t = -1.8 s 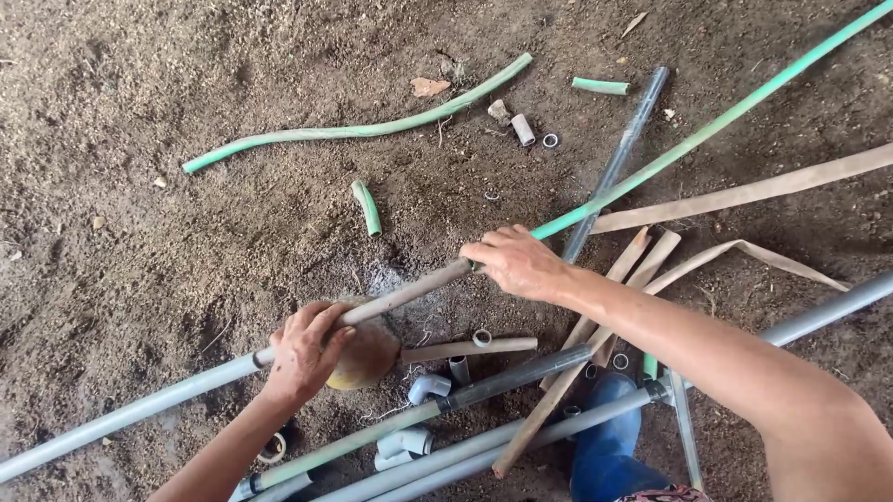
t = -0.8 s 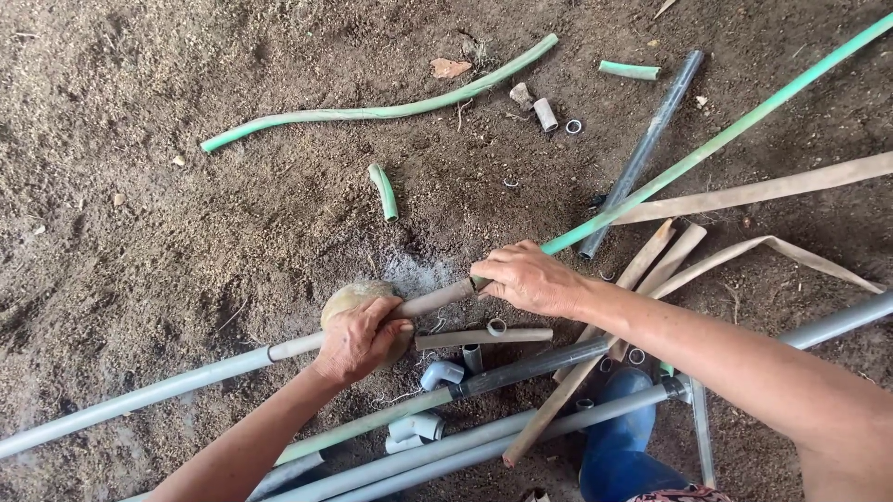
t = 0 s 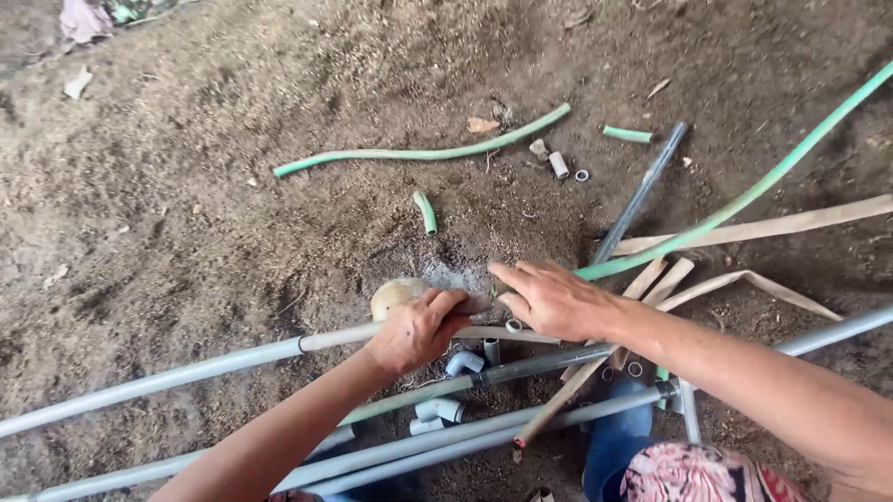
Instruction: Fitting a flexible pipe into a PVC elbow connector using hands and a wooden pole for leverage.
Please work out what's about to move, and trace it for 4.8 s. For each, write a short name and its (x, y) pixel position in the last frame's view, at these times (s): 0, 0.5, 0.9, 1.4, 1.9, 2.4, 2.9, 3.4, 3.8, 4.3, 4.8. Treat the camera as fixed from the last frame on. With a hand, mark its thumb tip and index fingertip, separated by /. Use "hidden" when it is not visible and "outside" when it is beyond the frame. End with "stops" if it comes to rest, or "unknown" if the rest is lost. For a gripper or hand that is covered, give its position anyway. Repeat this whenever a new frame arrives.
long green hose: (733, 209) (863, 314) (883, 313) (872, 318) (857, 321) (851, 322) (841, 304) (855, 303) (849, 317) (837, 307) (805, 302)
long pale blue-grey PVC pipe: (151, 383) outside outside outside outside outside outside outside outside outside outside
tan hose piece: (391, 326) (359, 425) (357, 458) (360, 453) (363, 445) (363, 433) (365, 442) (367, 448) (379, 445) (369, 398) (361, 382)
left hand: (470, 319)/(465, 295) (467, 371)/(462, 336) (464, 388)/(452, 347) (471, 379)/(460, 346) (471, 374)/(460, 344) (469, 367)/(459, 336) (478, 378)/(470, 348) (475, 383)/(473, 345) (492, 388)/(477, 358) (476, 349)/(459, 324) (466, 326)/(456, 311)
right hand: (505, 295)/(486, 263) (513, 362)/(506, 352) (512, 370)/(503, 359) (503, 372)/(498, 364) (506, 362)/(497, 351) (505, 361)/(491, 359) (511, 359)/(491, 349) (504, 367)/(488, 357) (506, 372)/(505, 372) (495, 340)/(490, 333) (487, 338)/(472, 321)

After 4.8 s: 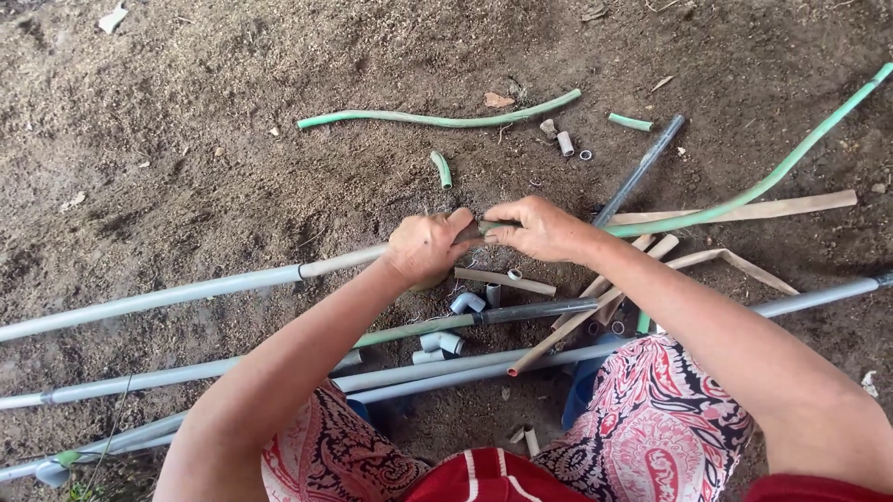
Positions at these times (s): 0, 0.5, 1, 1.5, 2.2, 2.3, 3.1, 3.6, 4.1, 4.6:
long green hose: (726, 206) (723, 201) (722, 198) (723, 199) (725, 211) (722, 213) (684, 160) (696, 156) (691, 162) (668, 169)
long pale blue-grey PVC pipe: (151, 298) (148, 299) (147, 303) (149, 307) (149, 308) (151, 309) (176, 342) stops
tan hose piece: (388, 250) (383, 246) (383, 250) (382, 254) (383, 259) (385, 261) (400, 303) stops
shorter tan hose piece: (505, 279) (505, 279) (505, 279) (505, 279) (505, 279) (505, 279) (505, 288) (489, 273) (417, 206) (352, 252)
left hand: (469, 243)/(462, 229) (474, 240)/(458, 221) (465, 243)/(455, 232) (459, 237)/(453, 241) (454, 249)/(454, 249) (459, 250)/(456, 249) (473, 281)/(469, 272) (453, 262)/(452, 257) (448, 219)/(434, 205) (422, 229)/(418, 199)
right hand: (491, 236)/(479, 227) (486, 237)/(471, 223) (485, 241)/(464, 220) (490, 246)/(467, 223) (490, 247)/(474, 237) (492, 249)/(478, 240) (487, 225)/(472, 213) (484, 222)/(469, 211) (469, 227)/(452, 210) (465, 229)/(460, 195)

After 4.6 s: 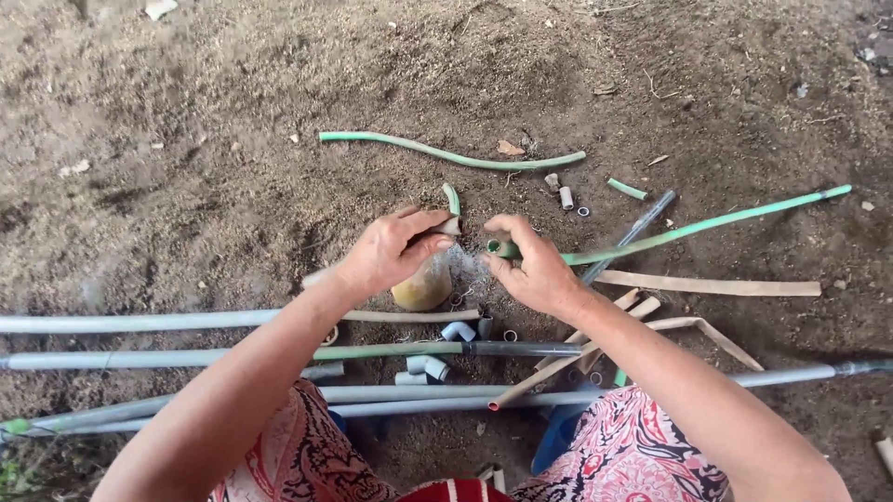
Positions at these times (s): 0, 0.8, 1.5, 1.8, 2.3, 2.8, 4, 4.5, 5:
long green hose: (677, 233) (653, 271) (672, 279) (673, 278) (665, 266) (668, 266) (627, 266) (622, 269) (638, 251)
shorter tan hose piece: (380, 254) (371, 262) (375, 262) (372, 263) (378, 266) (382, 264) (372, 264) (307, 343) (267, 344)
left hand: (451, 244)/(451, 217) (446, 264)/(453, 239) (453, 268)/(453, 247) (452, 271)/(452, 246) (455, 263)/(456, 247) (459, 267)/(460, 243) (450, 280)/(448, 260) (365, 322)/(368, 312) (323, 310)/(324, 308)
right hand: (485, 254)/(486, 222) (473, 266)/(464, 234) (478, 269)/(472, 250) (476, 274)/(474, 254) (478, 269)/(471, 246) (477, 273)/(471, 245) (497, 294)/(494, 278) (497, 307)/(487, 293) (500, 302)/(491, 294)

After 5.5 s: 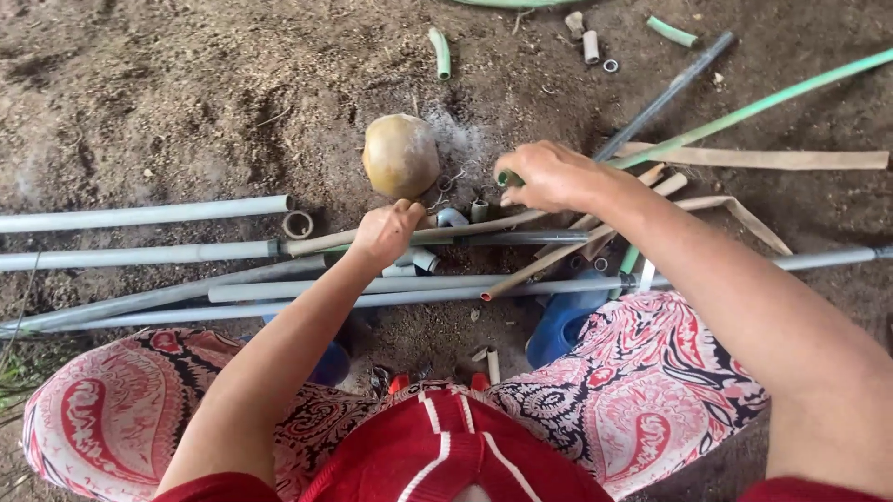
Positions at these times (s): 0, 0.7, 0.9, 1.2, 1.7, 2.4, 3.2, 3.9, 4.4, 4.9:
long green hose: (712, 127) (799, 109) (829, 110) (817, 116) (768, 161) stops
tan hose piece: (477, 227) (477, 227) (477, 227) (477, 227) (477, 227) (477, 227) (477, 227) (477, 227) (438, 229) (574, 68)
shorter tan hose piece: (349, 237) (431, 311) (442, 278) (436, 241) (314, 251) (339, 285) (359, 312) stops
long bent flat tan hose: (678, 205) (678, 205) (686, 223) (724, 239) (556, 271) (536, 286) (642, 259) (680, 245) (724, 209) (685, 232)
left hand: (411, 220)/(411, 222) (483, 308)/(482, 289) (481, 287)/(478, 275) (492, 255)/(470, 253) (386, 198)/(371, 215) (398, 254)/(375, 211) (430, 207)/(425, 198) (449, 207)/(419, 191) (411, 241)/(409, 223) (448, 198)/(454, 164)
right hand: (514, 195)/(499, 177) (513, 188)/(495, 173) (502, 195)/(492, 174) (497, 180)/(491, 170) (452, 223)/(443, 175) (416, 218)/(411, 132) (429, 216)/(435, 191) (434, 187)/(426, 128) (475, 189)/(453, 133) (448, 179)/(427, 120)

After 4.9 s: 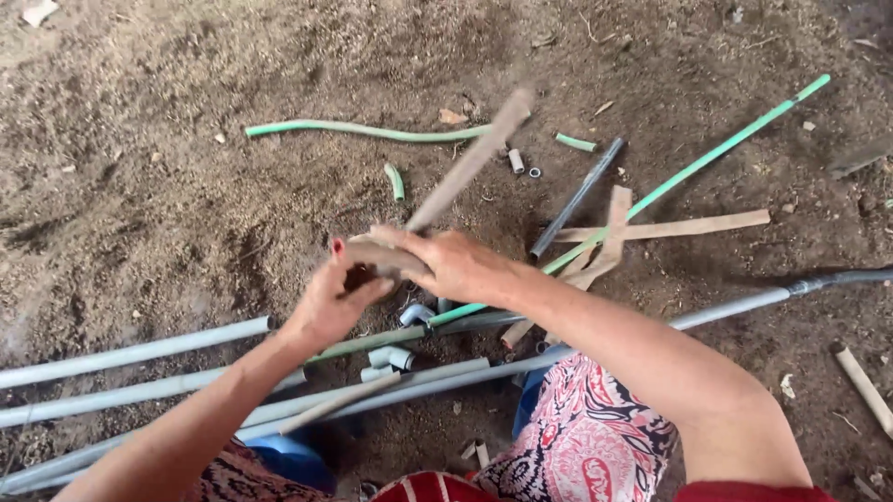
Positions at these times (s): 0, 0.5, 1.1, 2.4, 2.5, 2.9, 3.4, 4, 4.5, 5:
tan hose piece: (453, 181) (443, 198) (523, 156) (397, 233) (393, 230) (391, 235) (417, 213) (485, 249) (513, 301) (513, 300)
long bent flat tan hose: (579, 279) (539, 270) (279, 216) (221, 287) (219, 284) (217, 279) (206, 259) (196, 262) (222, 266) (216, 273)
left hand: (400, 280)/(402, 253) (424, 281)/(396, 257) (192, 146)/(153, 109) (393, 284)/(379, 257) (401, 285)/(381, 253) (397, 281)/(374, 258) (358, 257)/(351, 253) (348, 255)/(339, 251) (388, 286)/(385, 281) (370, 304)/(359, 275)
right hand: (401, 266)/(378, 222) (421, 277)/(385, 225) (448, 206)/(451, 193) (395, 288)/(392, 251) (388, 289)/(391, 255) (389, 293)/(385, 256) (434, 239)/(428, 185) (442, 256)/(436, 227) (410, 305)/(409, 275) (415, 306)/(409, 275)

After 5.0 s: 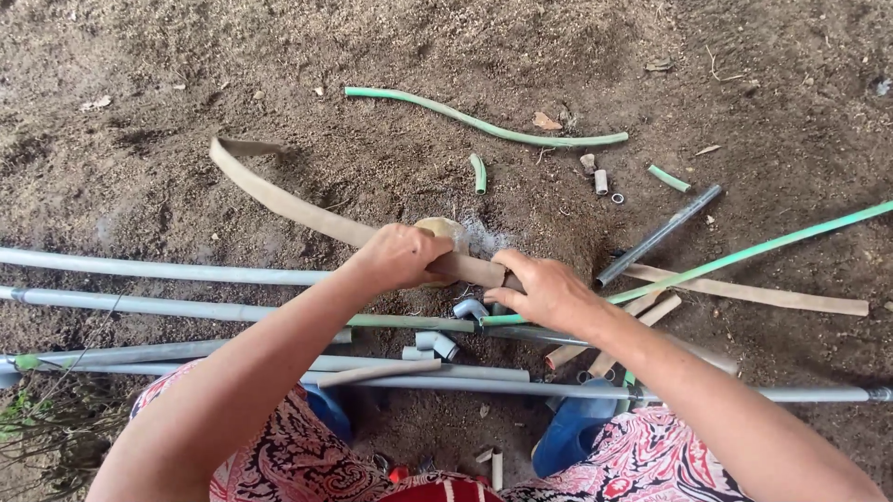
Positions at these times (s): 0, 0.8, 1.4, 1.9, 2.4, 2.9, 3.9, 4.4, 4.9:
tan hose piece: (614, 315) (645, 299) (630, 317) (630, 321) (601, 302) (544, 282) (639, 264) (686, 256) (714, 243)
long bent flat tan hose: (314, 216) (364, 107) (261, 122) (278, 127) (292, 125) (347, 99) (441, 92) (270, 244) (281, 276)
left hand: (445, 282)/(439, 251) (398, 144)/(351, 136) (219, 84)/(285, 116) (262, 79)/(292, 116) (434, 162)/(435, 185) (456, 142)/(444, 163) (528, 281)/(534, 247) (486, 263)/(467, 224) (503, 276)/(492, 232)
right hand: (495, 296)/(494, 263) (522, 253)/(529, 224) (498, 271)/(506, 258) (501, 270)/(511, 274) (484, 266)/(492, 253) (474, 261)/(483, 253) (524, 237)/(531, 228) (531, 256)/(532, 246) (526, 257)/(521, 247)

